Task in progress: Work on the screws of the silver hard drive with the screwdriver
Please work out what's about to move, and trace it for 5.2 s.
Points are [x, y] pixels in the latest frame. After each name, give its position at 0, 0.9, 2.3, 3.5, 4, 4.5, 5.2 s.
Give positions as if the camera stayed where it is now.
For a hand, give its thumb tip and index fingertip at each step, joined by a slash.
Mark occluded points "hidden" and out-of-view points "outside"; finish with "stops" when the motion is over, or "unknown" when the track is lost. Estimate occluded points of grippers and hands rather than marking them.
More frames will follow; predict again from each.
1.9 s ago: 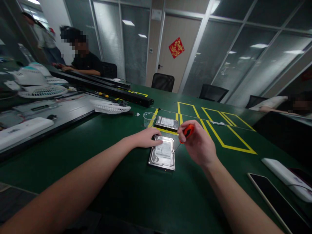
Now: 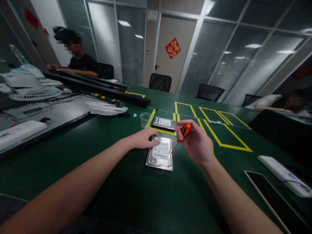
right hand: [192, 122]/[181, 124] [190, 123]/[183, 129] [189, 123]/[184, 131] [188, 123]/[184, 130] [188, 123]/[182, 128] [188, 123]/[182, 130] [187, 124]/[179, 126]

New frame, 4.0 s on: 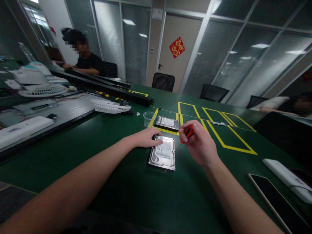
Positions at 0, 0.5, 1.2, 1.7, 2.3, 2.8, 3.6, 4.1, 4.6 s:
right hand: [193, 123]/[187, 128] [193, 123]/[187, 130] [192, 124]/[184, 125] [194, 123]/[189, 130] [194, 122]/[186, 126] [193, 123]/[188, 130] [197, 120]/[186, 128] [192, 123]/[190, 131] [199, 120]/[185, 128]

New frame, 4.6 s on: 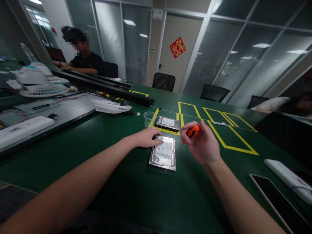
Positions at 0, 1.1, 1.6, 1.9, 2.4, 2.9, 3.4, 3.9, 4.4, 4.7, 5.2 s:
right hand: [199, 120]/[186, 128] [193, 124]/[187, 131] [194, 123]/[188, 128] [199, 120]/[186, 129] [195, 123]/[190, 132] [194, 124]/[192, 132] [198, 121]/[187, 129] [197, 121]/[189, 132] [193, 123]/[190, 130] [193, 123]/[187, 131] [192, 125]/[192, 132]

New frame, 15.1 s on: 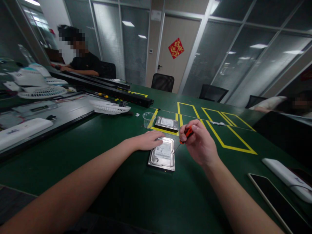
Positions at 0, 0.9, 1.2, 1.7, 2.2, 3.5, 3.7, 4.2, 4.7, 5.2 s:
right hand: [191, 125]/[191, 128] [197, 122]/[187, 125] [193, 123]/[187, 128] [196, 122]/[187, 125] [190, 125]/[190, 130] [195, 123]/[186, 129] [191, 125]/[190, 131] [196, 124]/[187, 127] [190, 124]/[189, 127] [191, 124]/[189, 130]

